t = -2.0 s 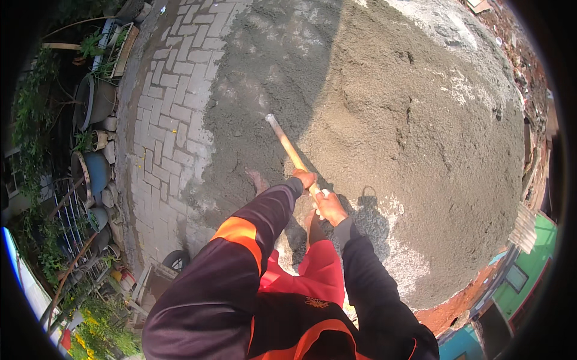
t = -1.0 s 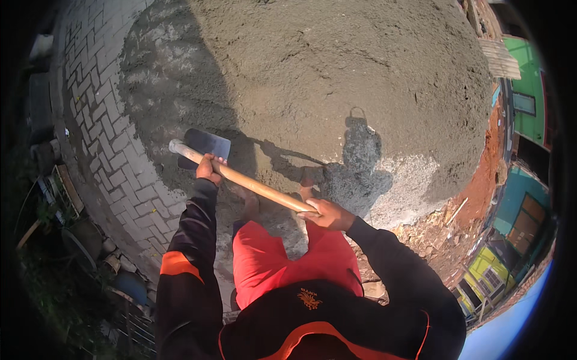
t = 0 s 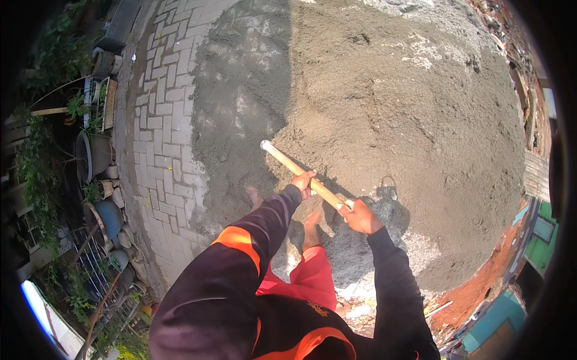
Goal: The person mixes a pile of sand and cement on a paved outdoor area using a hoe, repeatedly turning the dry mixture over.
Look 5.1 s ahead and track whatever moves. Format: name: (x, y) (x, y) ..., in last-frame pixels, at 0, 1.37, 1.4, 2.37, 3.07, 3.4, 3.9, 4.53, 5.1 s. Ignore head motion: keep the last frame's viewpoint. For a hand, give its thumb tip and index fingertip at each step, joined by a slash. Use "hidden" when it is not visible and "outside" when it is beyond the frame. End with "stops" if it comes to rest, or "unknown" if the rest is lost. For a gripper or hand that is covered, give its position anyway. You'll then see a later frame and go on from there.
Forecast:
wooden-handled hoe: (292, 166) (237, 87) (242, 89) (452, 273) (162, 144) (182, 159) (255, 185) (317, 218) (216, 132)
left hand: (314, 171)/(314, 175) (267, 108)/(267, 112) (271, 111)/(271, 115) (437, 245)/(436, 246) (190, 148)/(193, 152) (210, 168)/(211, 171) (277, 179)/(280, 183) (310, 194)/(311, 195) (249, 151)/(248, 156)
right hand: (341, 208)/(346, 212) (263, 120)/(268, 114) (268, 123)/(273, 118) (511, 312)/(508, 314) (193, 161)/(199, 165) (207, 177)/(213, 182) (308, 222)/(315, 233) (375, 275)/(381, 279) (241, 162)/(243, 170)

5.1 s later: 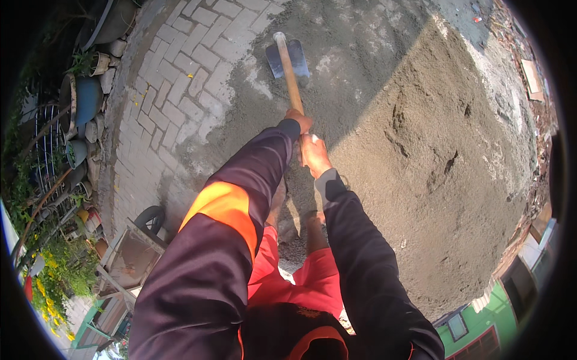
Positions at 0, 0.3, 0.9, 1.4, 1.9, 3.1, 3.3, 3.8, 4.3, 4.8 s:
wooden-handled hoe: (290, 76) (306, 158) (429, 338) (474, 238) (521, 212) (264, 190) (269, 178) (217, 220) (224, 244) (283, 215)
left hand: (313, 123)/(302, 123) (322, 202)/(312, 199) (438, 298)/(432, 301) (479, 136)/(475, 142) (455, 98)/(455, 96) (388, 175)/(384, 180) (387, 163)/(380, 172) (254, 184)/(259, 189) (234, 220)/(238, 219) (298, 185)/(306, 186)
right hand: (305, 133)/(300, 143) (322, 218)/(316, 226) outside (442, 330)/(436, 327) unknown

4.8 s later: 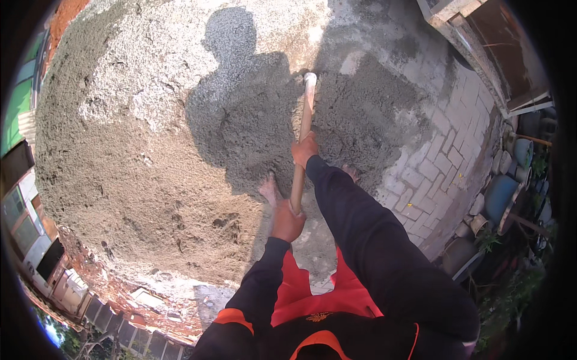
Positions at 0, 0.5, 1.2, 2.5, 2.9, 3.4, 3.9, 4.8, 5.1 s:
wooden-handled hoe: (306, 126) (308, 190) (186, 105) (353, 172) (269, 165) (224, 128) (367, 96) (309, 204) (210, 130)
left hand: (306, 211)/(295, 202) (281, 249)/(272, 232) (132, 164)/(128, 161) (331, 240)/(323, 236) (194, 224)/(196, 204) (154, 222)/(149, 215) (350, 176)/(343, 169) (286, 252)/(278, 246) (121, 204)/(123, 187)
right hand: (298, 143)/(312, 136) (310, 171)/(312, 172) (198, 83)/(202, 81) (345, 167)/(346, 170) (322, 123)/(323, 128) (205, 131)/(211, 131) (360, 101)/(366, 101) (318, 177)/(319, 178) (269, 84)/(271, 87)

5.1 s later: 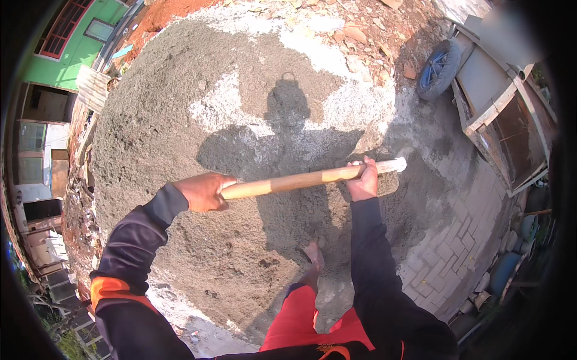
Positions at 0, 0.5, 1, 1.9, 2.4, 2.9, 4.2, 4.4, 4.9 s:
wooden-handled hoe: (329, 175) (338, 200) (447, 221) (357, 243) (228, 137) (403, 234) (327, 247) (293, 219) (273, 227)
left hand: (225, 206)/(230, 193) (246, 251)/(245, 243) (409, 269)/(405, 261) (339, 268)/(334, 262) (113, 177)/(113, 175) (350, 302)/(346, 295) (303, 281)/(297, 273) (203, 263)/(206, 249) (186, 275)/(183, 270)
right hand: (364, 157)/(364, 159) (352, 186)/(352, 187) (441, 223)/(439, 226) (372, 226)/(370, 229) (250, 125)/(247, 126) (396, 231)/(396, 234) (335, 229)/(334, 232) (340, 179)/(338, 183) (289, 208)/(288, 210)

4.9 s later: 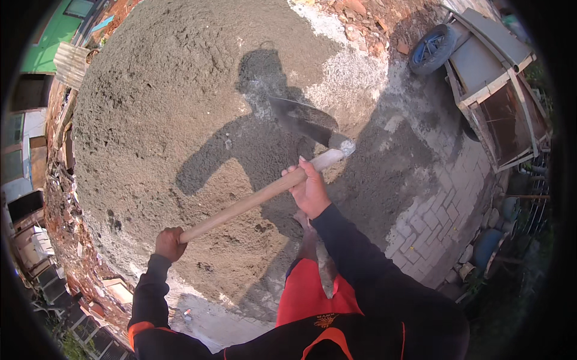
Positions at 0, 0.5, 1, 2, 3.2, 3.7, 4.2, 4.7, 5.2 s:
wooden-handled hoe: (287, 182) (387, 187) (330, 218) (369, 181) (425, 149) (377, 195) (434, 172) (388, 207) (438, 203)
left hand: (187, 242)/(183, 237) (355, 255)/(349, 247) (323, 272)/(315, 267) (288, 187)/(293, 173) (398, 171)/(398, 164) (326, 232)/(326, 222) (401, 177)/(404, 173) (337, 220)/(339, 213) (405, 197)/(410, 194)
right hand: (307, 160)/(303, 164) (378, 190)/(378, 195) (322, 219)/(324, 224) (395, 174)/(394, 177) (418, 149)/(413, 153) (366, 194)/(367, 197) (426, 167)/(424, 170) (377, 203)/(377, 206) (432, 196)/(430, 200)

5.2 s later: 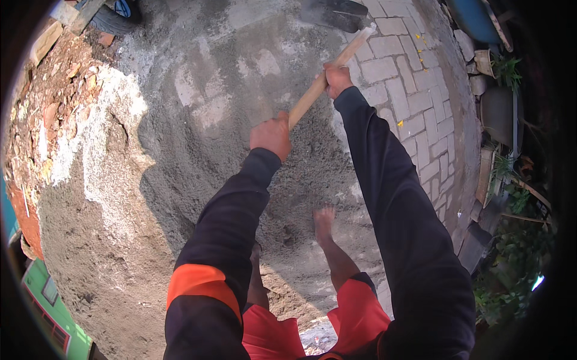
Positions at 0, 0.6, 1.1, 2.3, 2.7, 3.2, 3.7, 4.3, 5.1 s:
wooden-handled hoe: (340, 63) (306, 219) (333, 148) (157, 290) (287, 178) (202, 216) (102, 299) (241, 254) (310, 237)
left hand: (281, 140)/(279, 129) (261, 312)/(254, 306) (326, 254)/(312, 244) outside/(166, 359) (289, 275)/(289, 266) (215, 288)/(215, 285) outside/(141, 358) (254, 348)/(245, 344) (325, 297)/(323, 295)
right hand: (324, 66)/(332, 69) (281, 251)/(293, 241) (315, 157)/(326, 150) (139, 285)/(145, 282) (281, 184)/(288, 187) (205, 225)/(212, 223) (96, 286)/(100, 282) (231, 254)/(237, 253) (300, 251)/(304, 250)

